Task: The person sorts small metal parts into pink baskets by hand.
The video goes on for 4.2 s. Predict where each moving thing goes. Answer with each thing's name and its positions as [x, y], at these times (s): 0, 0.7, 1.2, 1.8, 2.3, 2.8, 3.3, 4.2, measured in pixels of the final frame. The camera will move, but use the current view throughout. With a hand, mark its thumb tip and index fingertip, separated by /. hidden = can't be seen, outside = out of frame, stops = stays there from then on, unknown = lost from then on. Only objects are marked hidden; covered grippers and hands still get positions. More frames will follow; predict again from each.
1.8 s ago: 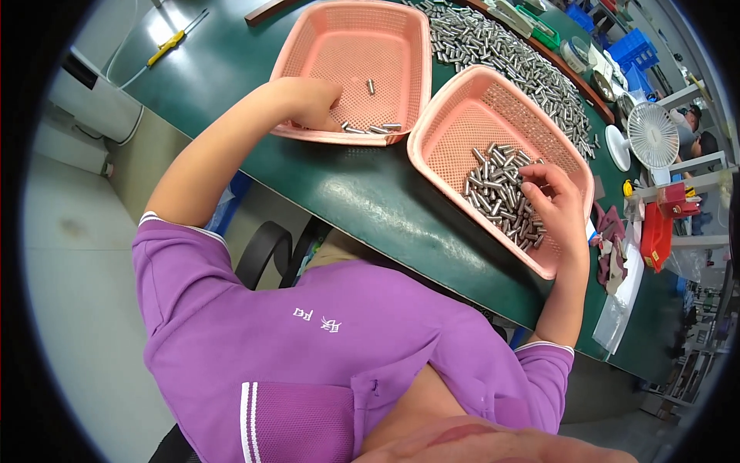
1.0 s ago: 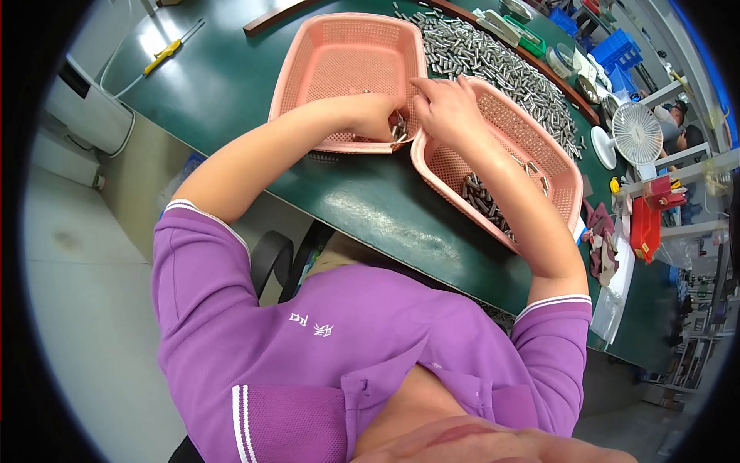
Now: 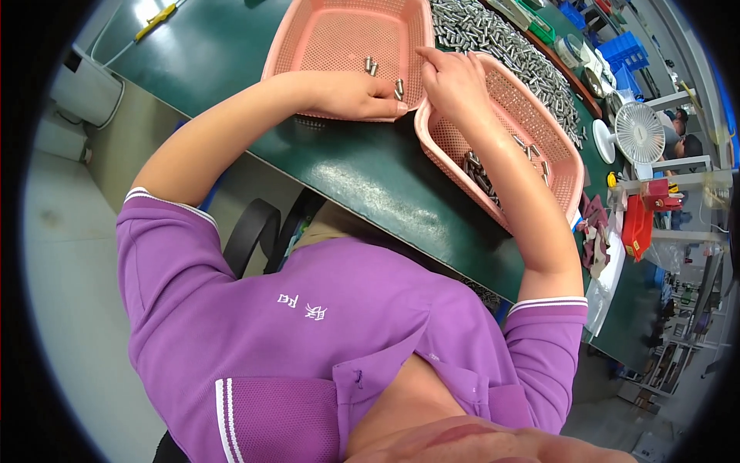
handful of metal cylinders: [359, 101] [348, 96] [354, 89] [347, 49] [301, 33] [262, 27] [288, 30] [480, 72]
left hand: [404, 113]/[384, 109] [324, 84]/[316, 77] [349, 63]/[339, 73] [348, 20]/[365, 41] [301, 10]/[310, 21] [263, 5]/[272, 14] [286, 5]/[300, 14] [485, 45]/[503, 63]
right hand: [431, 63]/[422, 49] [364, 102]/[347, 88] [361, 105]/[346, 95] [370, 34]/[369, 17] [316, 193]/[333, 138] [300, 173]/[305, 123] [240, 220]/[209, 200] [476, 175]/[479, 164]

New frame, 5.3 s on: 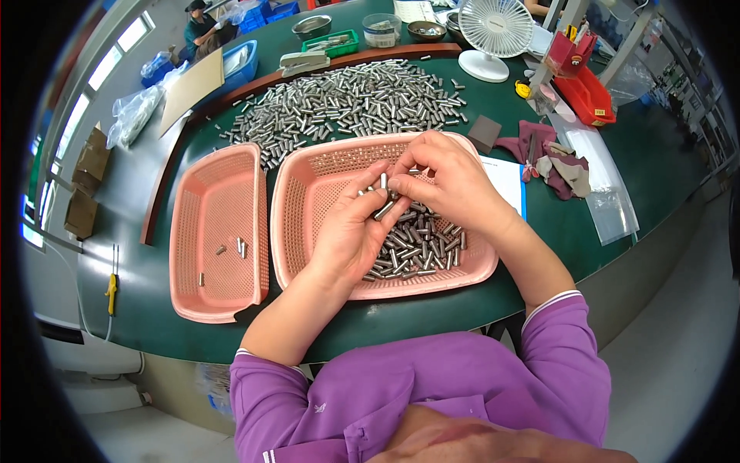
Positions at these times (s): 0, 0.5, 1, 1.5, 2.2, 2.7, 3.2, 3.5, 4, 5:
pair of metal cylinders: hidden hidden [390, 174] [391, 173] [392, 175] [395, 187] [438, 118] [444, 115] [425, 216] hidden
left hand: [384, 189]/[385, 166] [384, 184]/[380, 165] [376, 181]/[371, 167] [376, 179]/[378, 167] [378, 179]/[386, 170] [382, 183]/[385, 168] [373, 179]/[386, 169] [370, 175]/[384, 167] [358, 176]/[370, 168] [365, 185]/[388, 177]
right hand: [400, 181]/[407, 176] [393, 185]/[396, 168] [397, 184]/[403, 167] [396, 184]/[403, 168] [394, 186]/[392, 161] [401, 193]/[399, 181] [455, 109]/[437, 122] [462, 103]/[445, 117] [433, 221]/[427, 211] [400, 206]/[386, 191]

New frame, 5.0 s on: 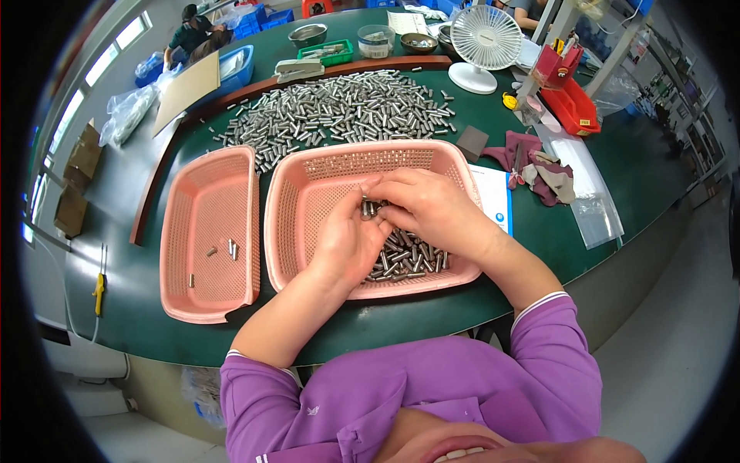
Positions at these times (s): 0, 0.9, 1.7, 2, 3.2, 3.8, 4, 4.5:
handful of metal cylinders: [371, 208] [373, 212] [381, 193] [386, 199] [373, 190] [369, 198] [368, 200] [391, 201]
pair of metal cylinders: hidden hidden hidden hidden [384, 182] [390, 178] [392, 173] [403, 169]
left hand: [357, 189]/[379, 182] [366, 183]/[380, 172] [376, 190]/[382, 171] [378, 192]/[386, 178] [375, 187]/[375, 174] [381, 185]/[384, 176] [382, 185]/[387, 175] [384, 183]/[394, 176]
right hand: [390, 209]/[378, 194] [393, 211]/[380, 194] [394, 198]/[381, 175] [394, 209]/[382, 184] [395, 203]/[384, 171] [393, 189]/[382, 167] [394, 185]/[385, 164] [401, 176]/[396, 166]

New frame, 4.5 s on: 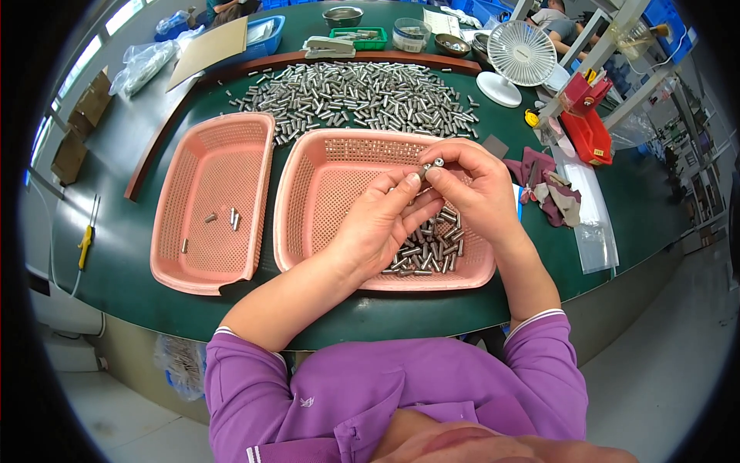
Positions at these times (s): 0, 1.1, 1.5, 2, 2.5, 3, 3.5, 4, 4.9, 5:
handful of metal cylinders: [414, 194] [413, 203] [412, 207] [409, 207] stops
right hand: [431, 172]/[427, 161] [428, 176]/[417, 166] [428, 175]/[418, 175] [422, 176]/[412, 169] [421, 176]/[407, 168] [418, 175]/[400, 166] [417, 176]/[400, 166] [417, 176]/[401, 170] stops

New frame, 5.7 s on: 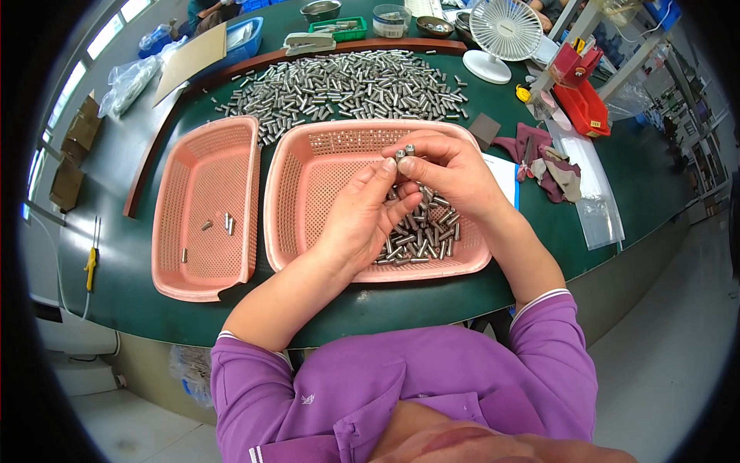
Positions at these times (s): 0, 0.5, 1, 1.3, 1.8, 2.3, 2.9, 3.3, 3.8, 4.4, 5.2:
handful of metal cylinders: [392, 193] [391, 192] [389, 193] [381, 185] [361, 169] [372, 166] [395, 192] [400, 184] [404, 188] [408, 190] [392, 159]
pair of metal cylinders: [405, 152] [403, 154] [403, 154] [410, 147] [420, 155] hidden hidden hidden hidden hidden hidden
left hand: [387, 160]/[404, 163] [381, 159]/[399, 159] [386, 156]/[400, 164] [371, 153]/[395, 157] [344, 148]/[367, 140] [382, 175]/[377, 143] [387, 183]/[401, 161] [392, 173]/[409, 158] [395, 185]/[407, 164] [396, 182]/[416, 165] [396, 163]/[410, 152]
right hand: [400, 162]/[387, 152] [400, 168]/[390, 151] [406, 161]/[389, 144] [420, 146]/[408, 133] [428, 138]/[427, 141] [426, 160]/[425, 143] [397, 208]/[381, 173] [402, 206]/[380, 157] [401, 204]/[380, 167] [402, 208]/[387, 172] [406, 171]/[389, 125]

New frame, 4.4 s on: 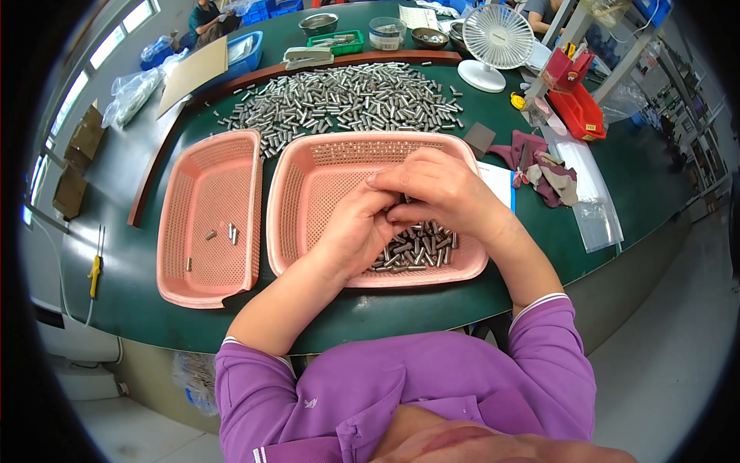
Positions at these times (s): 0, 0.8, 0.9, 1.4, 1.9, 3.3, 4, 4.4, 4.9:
handful of metal cylinders: [404, 199] [388, 170] [387, 169] [387, 170] [388, 193] hidden hidden hidden hidden
few metal cylinders: [228, 234] [228, 234] [228, 234] [228, 234] [228, 234] [228, 234] [228, 234] [230, 232] [245, 249]
left hand: [392, 192]/[411, 175] [392, 173]/[406, 163] [391, 174]/[406, 161] [391, 174]/[404, 161] [395, 203]/[408, 171] [352, 171]/[340, 126] [205, 233]/[204, 221] [245, 236]/[246, 227] [257, 258]/[251, 223]
right hand: [399, 217]/[383, 182] [402, 181]/[384, 137] [403, 175]/[385, 140] [406, 179]/[385, 148] [404, 196]/[389, 185] [434, 191]/[431, 183] [433, 196]/[417, 175] [427, 203]/[414, 178] [415, 219]/[403, 194]

